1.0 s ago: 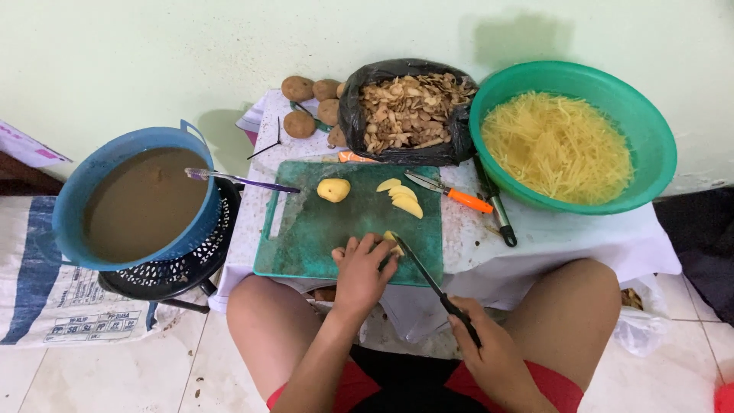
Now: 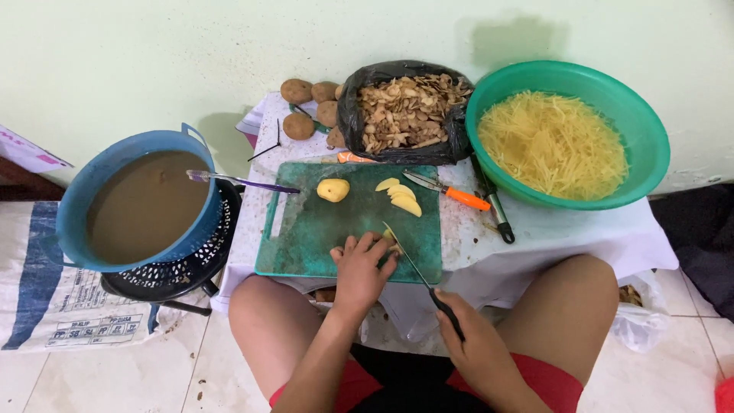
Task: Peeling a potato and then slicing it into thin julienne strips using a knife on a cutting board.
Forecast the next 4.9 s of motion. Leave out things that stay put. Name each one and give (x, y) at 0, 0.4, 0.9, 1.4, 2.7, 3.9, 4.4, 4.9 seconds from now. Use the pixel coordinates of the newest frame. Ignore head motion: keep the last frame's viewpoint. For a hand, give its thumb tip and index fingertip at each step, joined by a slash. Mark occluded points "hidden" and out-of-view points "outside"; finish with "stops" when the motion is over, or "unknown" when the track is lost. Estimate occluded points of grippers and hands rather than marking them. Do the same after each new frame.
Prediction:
black-handled kitchen knife: (427, 285) (423, 275) (412, 267) (427, 283) (427, 282) (428, 284) (423, 281) (421, 280)
right hand: (438, 319)/(437, 291) (436, 304)/(429, 285) (421, 292)/(418, 272) (441, 315)/(435, 296) (440, 313)/(435, 293) (440, 314)/(435, 294) (434, 312)/(430, 291) (430, 310)/(427, 288)

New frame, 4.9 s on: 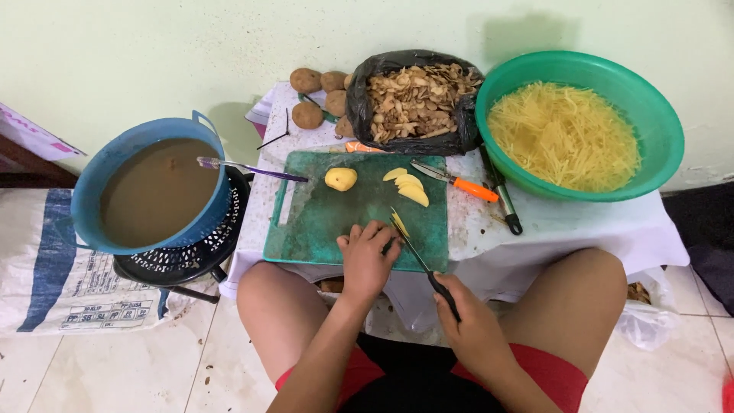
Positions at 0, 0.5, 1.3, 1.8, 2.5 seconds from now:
black-handled kitchen knife: (427, 270) (432, 279) (419, 264) (437, 282) (443, 268)
right hand: (435, 299)/(432, 277) (444, 310)/(439, 289) (428, 295)/(426, 271) (448, 310)/(441, 292) (464, 285)/(456, 275)

